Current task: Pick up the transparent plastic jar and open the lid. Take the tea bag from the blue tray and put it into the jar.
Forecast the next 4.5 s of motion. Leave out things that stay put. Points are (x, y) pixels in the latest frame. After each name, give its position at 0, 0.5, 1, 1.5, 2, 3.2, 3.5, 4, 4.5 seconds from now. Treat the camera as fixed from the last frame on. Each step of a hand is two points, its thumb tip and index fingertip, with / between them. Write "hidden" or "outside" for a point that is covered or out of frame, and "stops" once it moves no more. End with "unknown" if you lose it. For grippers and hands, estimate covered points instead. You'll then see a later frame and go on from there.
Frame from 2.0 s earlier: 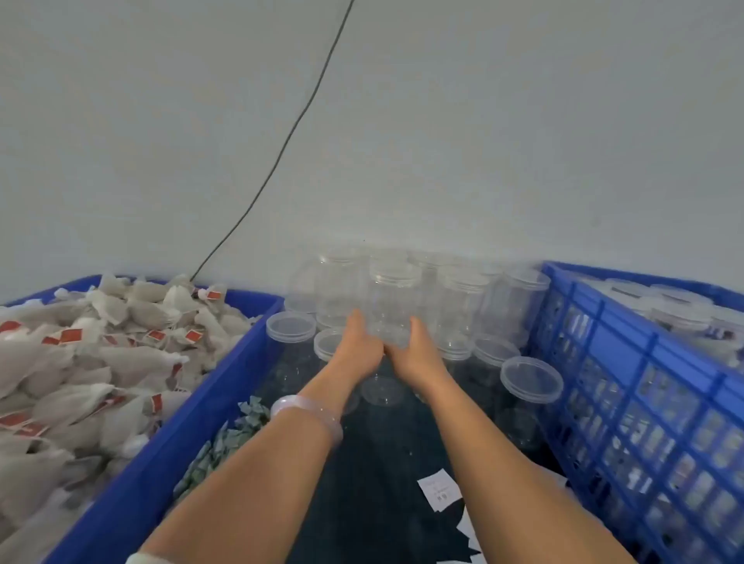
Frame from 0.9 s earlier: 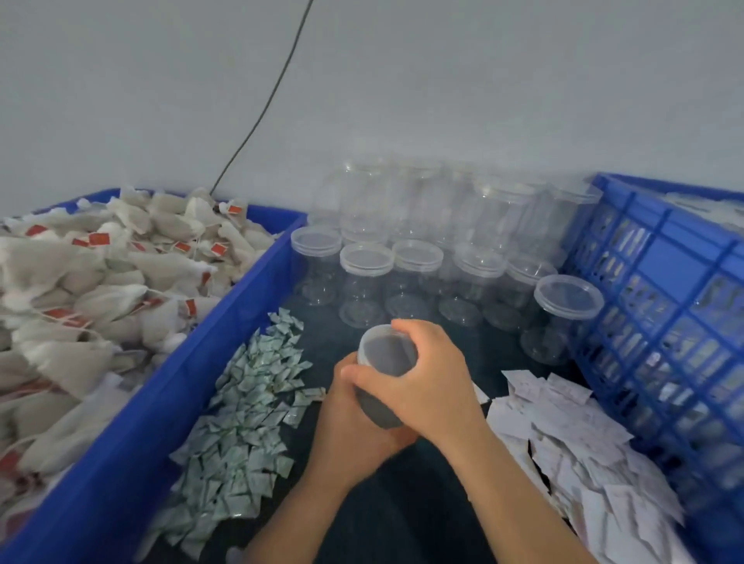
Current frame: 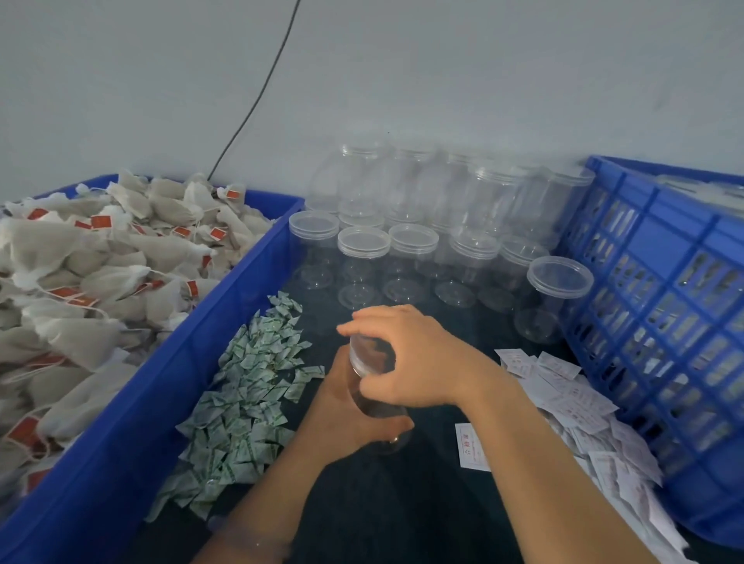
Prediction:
transparent plastic jar: (381, 401) (381, 401) (375, 398) (378, 404) (373, 404) (299, 332) (267, 339) (267, 344) (273, 340)
white tea bag with red tag: hidden hidden hidden hidden hidden hidden hidden (249, 276) (277, 364)
left hand: (405, 425)/(381, 350) (411, 427)/(383, 350) (402, 422)/(380, 347) (389, 434)/(384, 356) (386, 431)/(375, 358) (277, 236)/(258, 261) (147, 281)/(136, 274) (256, 257)/(252, 253) (178, 286)/(166, 297)
right hand: (346, 382)/(336, 320) (333, 376)/(365, 300) (323, 378)/(337, 306) (363, 379)/(339, 315) (344, 377)/(338, 302) (262, 384)/(308, 278) (227, 399)/(285, 307) (226, 399)/(282, 306) (231, 398)/(289, 309)

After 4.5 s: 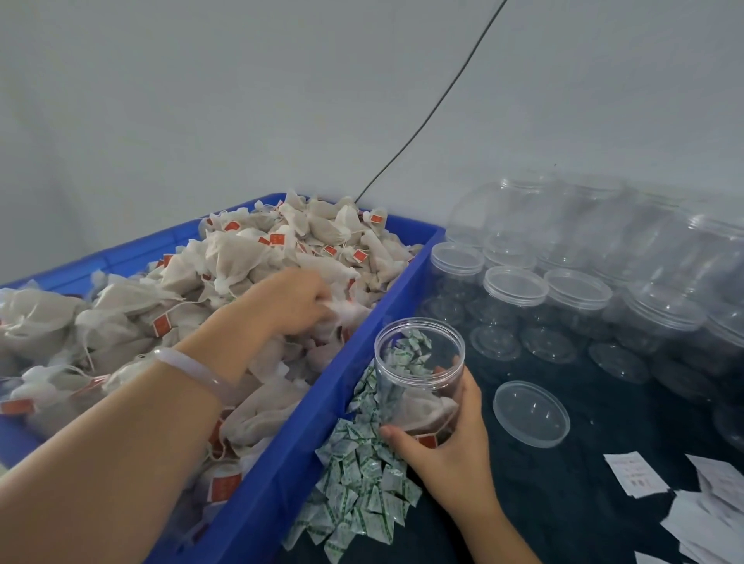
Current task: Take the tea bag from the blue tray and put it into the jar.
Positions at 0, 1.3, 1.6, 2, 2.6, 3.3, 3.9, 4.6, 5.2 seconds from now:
transparent plastic jar: (418, 385) (416, 382) (416, 390) (415, 382) (417, 380) (417, 382) (419, 387) (446, 383) (548, 465)
white tea bag with red tag: (341, 312) (415, 403) (412, 405) hidden hidden hidden hidden hidden hidden
white tea bag with red tag: hidden (341, 266) (424, 333) (433, 402) (436, 404) (438, 410) hidden hidden hidden
white tea bag with red tag: hidden hidden hidden hidden (420, 269) (415, 406) (418, 404) hidden hidden
white tea bag with red tag: hidden hidden hidden hidden hidden (334, 302) (429, 326) (445, 363) (532, 433)
left hand: (331, 306)/(319, 316) (350, 268)/(342, 261) (450, 315)/(434, 300) (357, 322)/(367, 310) (405, 274)/(399, 258) (330, 294)/(328, 286) (413, 330)/(413, 313) (467, 331)/(480, 335) (455, 401)/(450, 394)
right hand: (373, 440)/(437, 352) (375, 436)/(436, 350) (373, 432)/(436, 351) (373, 436)/(437, 353) (374, 436)/(437, 352) (375, 436)/(439, 354) (378, 432)/(441, 352) (395, 421)/(469, 350) (507, 530)/(548, 443)

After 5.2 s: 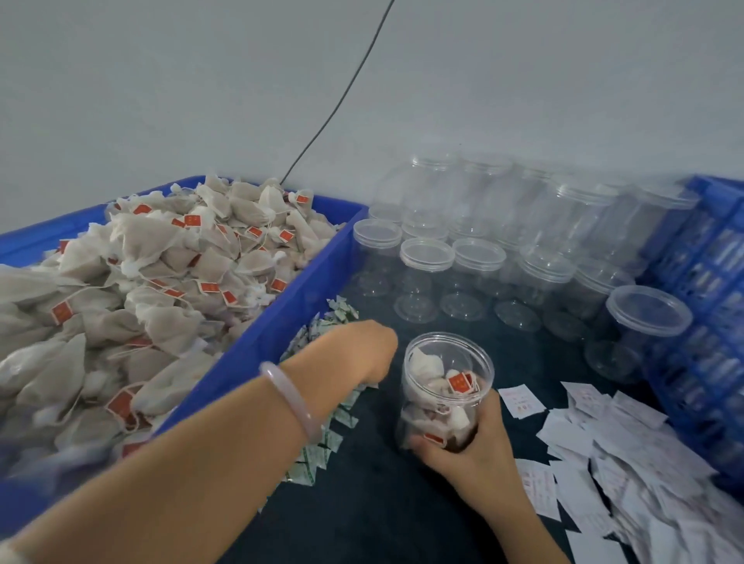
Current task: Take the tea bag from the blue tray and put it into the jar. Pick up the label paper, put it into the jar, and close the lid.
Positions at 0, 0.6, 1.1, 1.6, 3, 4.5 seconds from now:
white paper label with red print: hidden hidden hidden hidden (543, 382) (432, 386)
left hand: (372, 358)/(370, 354) (480, 353)/(467, 343) (397, 342)/(444, 353) (388, 341)/(433, 352) (388, 344)/(441, 373) (393, 342)/(443, 363)
right hand: (408, 454)/(445, 382) (408, 443)/(448, 377) (500, 373)/(450, 372) (451, 367)/(475, 341) (530, 390)/(540, 398) (457, 364)/(467, 353)

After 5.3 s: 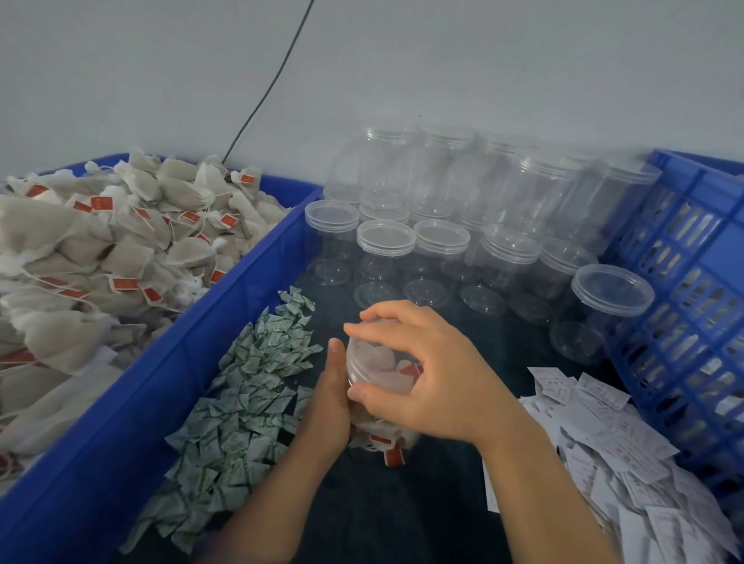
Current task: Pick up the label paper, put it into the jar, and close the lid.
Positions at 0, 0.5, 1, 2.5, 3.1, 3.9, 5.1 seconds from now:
transparent plastic jar: (384, 407) (384, 411) (385, 415) (417, 438) (414, 428) (409, 426) (397, 401)
clear round jar lid: (386, 359) (381, 366) (388, 365) (424, 360) (427, 358) (421, 369) (401, 348)
right hand: (343, 389)/(336, 322) (336, 413)/(322, 354) (337, 391)/(344, 339) (399, 391)/(384, 339) (417, 370)/(383, 332) (385, 393)/(366, 330) (358, 384)/(391, 282)

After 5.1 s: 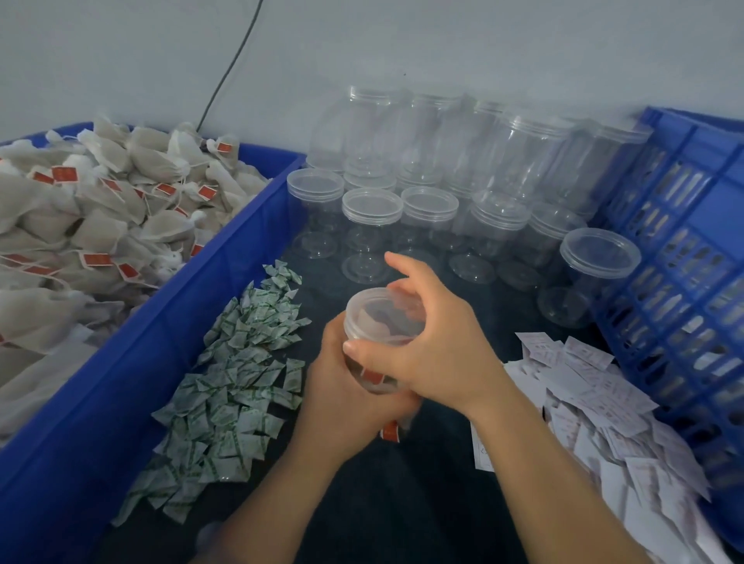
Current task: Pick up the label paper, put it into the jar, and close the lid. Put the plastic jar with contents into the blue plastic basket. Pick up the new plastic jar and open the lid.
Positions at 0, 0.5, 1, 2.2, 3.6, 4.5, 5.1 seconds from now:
transparent plastic jar: (384, 370) (488, 406) outside hidden hidden hidden hidden
clear round jar lid: (386, 316) (506, 367) hidden hidden hidden hidden hidden
transparent plastic jar: (581, 284) (581, 284) hidden (595, 290) (385, 343) (370, 368) (367, 371)
clear round jar lid: (600, 252) (600, 252) hidden (627, 253) (414, 283) (381, 316) (379, 326)
right hand: (342, 353)/(374, 250) (426, 422)/(475, 323) unknown

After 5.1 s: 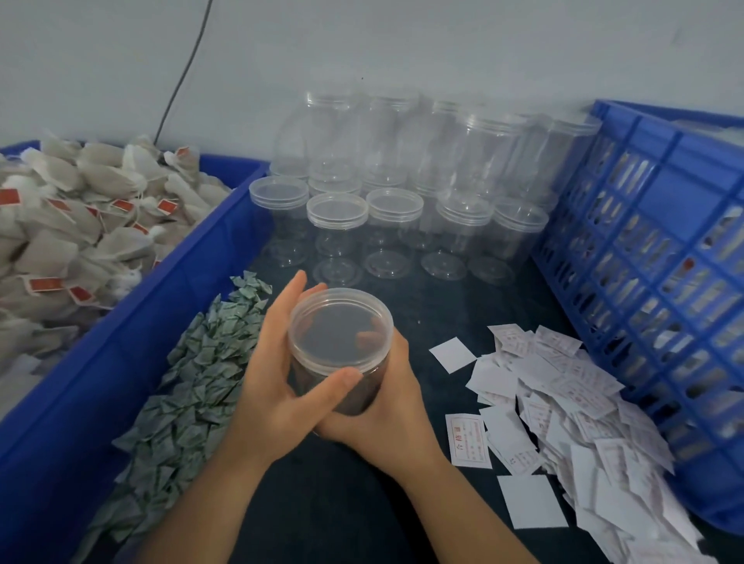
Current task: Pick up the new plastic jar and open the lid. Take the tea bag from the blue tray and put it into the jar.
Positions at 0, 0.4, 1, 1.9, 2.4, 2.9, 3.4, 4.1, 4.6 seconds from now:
transparent plastic jar: (341, 376) (342, 374) (410, 328) (244, 358) (237, 348) (248, 352) (225, 350) (232, 351) (227, 348)
clear round jar lid: (341, 330) (348, 332) (322, 352) (337, 374) stops
white tea bag with red tag: hidden hidden hidden hidden hidden (226, 308) (220, 373) (229, 374) (219, 384)
white tea bag with red tag: hidden hidden hidden hidden hidden hidden (72, 286) (195, 286) (244, 343)
left hand: (359, 373)/(309, 277) (356, 370)/(322, 281) (288, 315)/(318, 353) (29, 135)/(71, 133) (77, 278)/(48, 257) (245, 303)/(262, 281) (54, 285)/(49, 279) (218, 288)/(205, 250) (82, 293)/(69, 291)
right hand: (302, 410)/(350, 313) (304, 410)/(352, 315) (350, 363)/(448, 296) (198, 412)/(266, 303) (194, 403)/(258, 304) (186, 392)/(249, 295) (179, 417)/(252, 301) (186, 407)/(250, 300) (181, 413)/(252, 298)

